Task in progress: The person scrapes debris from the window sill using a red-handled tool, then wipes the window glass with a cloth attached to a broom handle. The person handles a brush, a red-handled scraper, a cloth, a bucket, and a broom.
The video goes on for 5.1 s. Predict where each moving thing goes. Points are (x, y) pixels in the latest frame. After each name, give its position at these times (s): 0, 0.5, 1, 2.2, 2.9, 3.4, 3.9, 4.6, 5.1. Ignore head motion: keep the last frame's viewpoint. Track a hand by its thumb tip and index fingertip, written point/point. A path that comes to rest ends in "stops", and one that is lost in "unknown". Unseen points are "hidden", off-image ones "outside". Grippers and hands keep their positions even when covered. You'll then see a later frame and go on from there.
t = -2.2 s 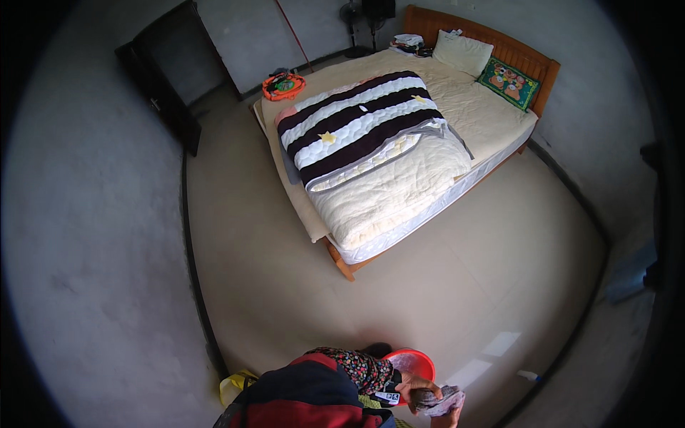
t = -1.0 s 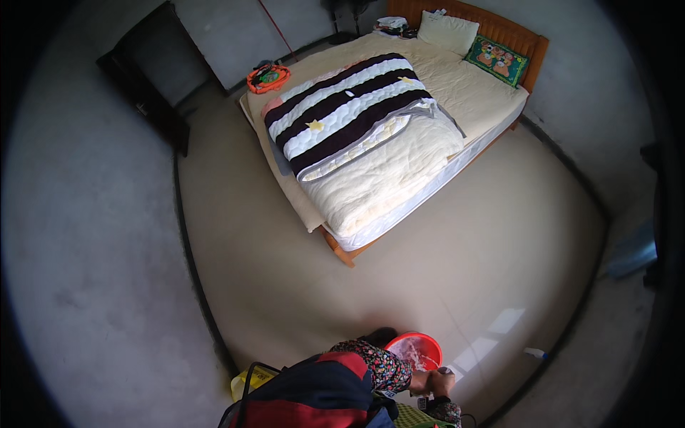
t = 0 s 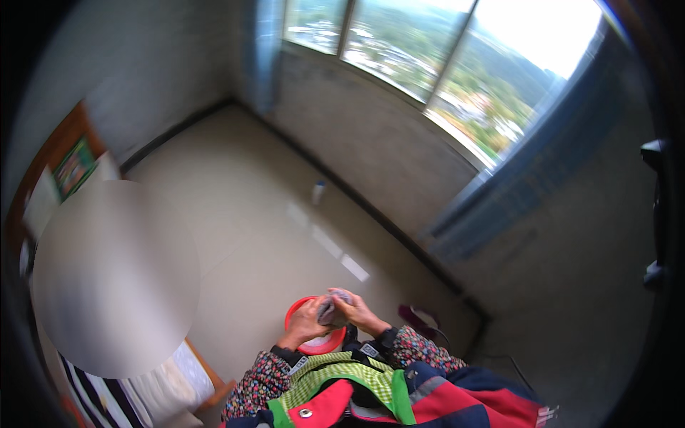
pink patterned cloth: (331, 308) (365, 314) (423, 321) (429, 275) (433, 258) (399, 259) (423, 247) (399, 242) (414, 205)
left hand: (338, 327)/(328, 297) (358, 326)/(360, 313) (419, 312)/(415, 308) (445, 256)/(436, 263) (416, 244)/(414, 252) (392, 245)/(388, 254) (411, 234)/(408, 243) (429, 216)/(422, 211) (402, 205)/(404, 206)
right hand: (335, 296)/(328, 292) (369, 313)/(368, 299) (434, 314)/(429, 302) (433, 281)/(431, 277) (450, 292)/(450, 291) (474, 282)/(476, 283) (436, 273)/(431, 272) (407, 226)/(393, 229) (428, 217)/(411, 211)

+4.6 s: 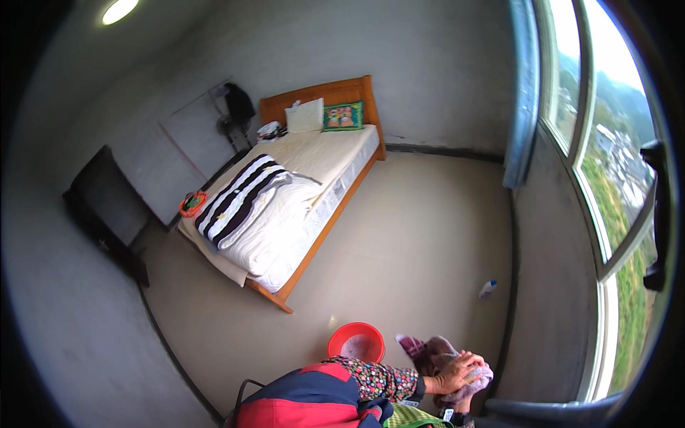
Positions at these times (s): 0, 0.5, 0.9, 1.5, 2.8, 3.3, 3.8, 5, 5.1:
pink patterned cloth: (444, 366) (475, 345) (475, 367) (487, 353) (471, 373) (474, 359) (417, 354) (390, 324) (388, 315)
purple broom with metal handle: outside outside outside outside outside outside outside (444, 402) (455, 377)
left hand: (478, 376)/(481, 364) (472, 336)/(478, 342) (473, 374)/(485, 368) (496, 337)/(501, 346) (487, 358)/(502, 360) (480, 353)/(488, 355) (408, 328)/(416, 329) (382, 305)/(389, 309) (385, 294)/(392, 299)
right hand: (477, 373)/(467, 361) (458, 361)/(462, 344) (483, 360)/(471, 362) (499, 350)/(491, 340) (474, 377)/(500, 353) (428, 404)/(454, 384) outside (432, 392)/(436, 392) (440, 389)/(444, 389)

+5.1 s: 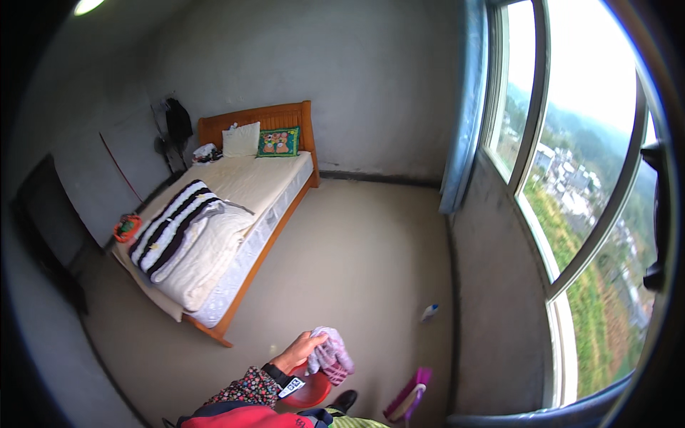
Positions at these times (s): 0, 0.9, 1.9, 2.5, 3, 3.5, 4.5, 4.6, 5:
pink patterned cloth: (331, 355) (330, 250) (429, 183) (439, 170) (492, 138) (546, 63) hidden hidden hidden
purple broom with metal handle: (409, 399) (399, 240) (393, 233) (433, 226) (498, 168) (538, 87) hidden hidden hidden
left hand: (325, 334)/(333, 339) (337, 219)/(340, 216) (413, 150)/(427, 158) (414, 131)/(430, 134) (403, 133)/(411, 127) (458, 249)/(476, 240) unknown
right hand: (396, 415)/(400, 414) (429, 327)/(436, 331) (419, 312)/(413, 324) (415, 295)/(415, 305) (468, 238)/(469, 249) (505, 180)/(508, 190) (554, 285)/(595, 283) (562, 317)/(603, 308) (526, 427)/outside

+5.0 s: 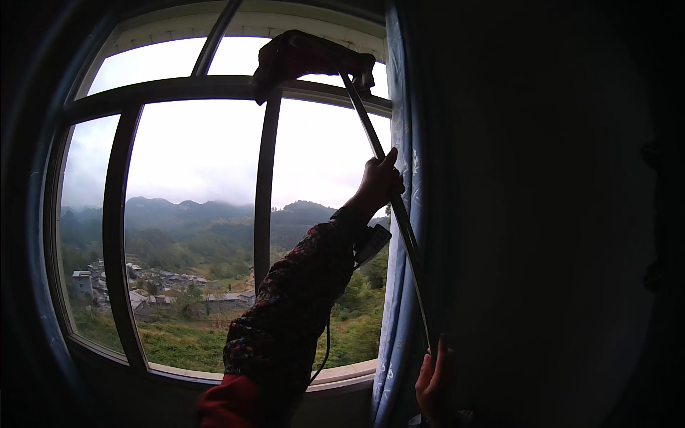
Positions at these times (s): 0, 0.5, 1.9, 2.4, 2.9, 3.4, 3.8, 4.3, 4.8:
pink patterned cloth: (310, 57) (305, 83) (327, 94) (366, 61) (337, 90) (331, 93) (312, 55) (274, 84) (258, 95)
purple broom with metal handle: (340, 71) (334, 87) (345, 96) (378, 61) (361, 96) (356, 100) (328, 56) (295, 84) (277, 95)
left hand: (394, 147)/(387, 165) (410, 120)/(406, 119) (448, 150)/(443, 133) (432, 185)/(435, 154) (460, 175)/(466, 146) (476, 147)/(481, 131) (445, 100)/(448, 85) (464, 173)/(464, 163) (471, 139)/(472, 116)
right hand: (425, 357)/(440, 333) (471, 298)/(476, 273) (480, 194)/(470, 160) (463, 103)/(455, 82) (531, 253)/(529, 218) (550, 252)/(541, 212) (451, 114)/(446, 95) (505, 236)/(491, 190) (539, 260)/(545, 201)

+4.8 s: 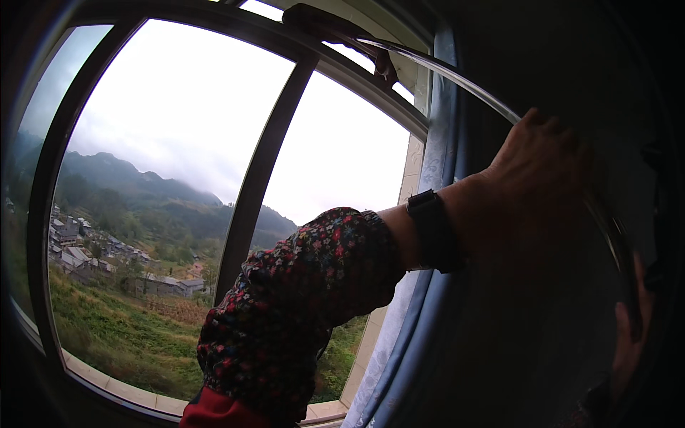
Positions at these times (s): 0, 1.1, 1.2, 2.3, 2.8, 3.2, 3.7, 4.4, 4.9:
pink patterned cloth: (334, 30) (299, 4) (303, 5) outside (338, 5) (400, 49) (420, 77) (395, 32) (398, 78)
purple broom with metal handle: (360, 41) (341, 33) (342, 32) outside (373, 40) (438, 91) (443, 102) (423, 46) (427, 101)
left hand: (576, 180)/(579, 157) (468, 159)/(463, 154) (482, 168)/(476, 164) (393, 79)/(408, 69) (444, 122)/(432, 120) (501, 186)/(501, 183) (508, 178)/(505, 172) (473, 191)/(488, 142) (522, 212)/(543, 179)
right hand: (623, 303)/(634, 252) (547, 339)/(554, 302) (555, 346)/(563, 313) (427, 110)/(429, 81) (558, 320)/(556, 296) (583, 356)/(586, 333) (580, 329)/(590, 293) (521, 152)/(518, 122) (606, 356)/(615, 319)

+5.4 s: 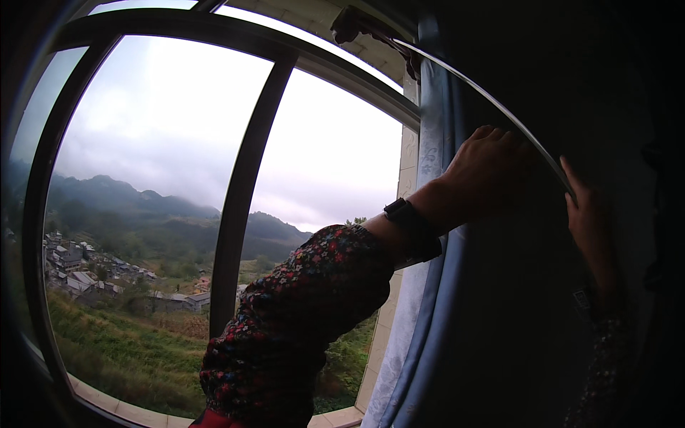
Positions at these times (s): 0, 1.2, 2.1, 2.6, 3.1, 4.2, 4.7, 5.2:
pink patterned cloth: (372, 32) (278, 4) outside (294, 6) (389, 66) (313, 111) (300, 220) (295, 176)
purple broom with metal handle: (395, 41) (310, 12) outside (345, 29) (427, 95) (345, 159) (312, 249) (300, 189)
left hand: (518, 181)/(531, 150) (488, 154)/(522, 70) (348, 138)/(356, 70) (477, 129)/(470, 119) (496, 196)/(501, 185) (386, 399)/(409, 384) (340, 414)/(348, 412) (321, 302)/(320, 310)

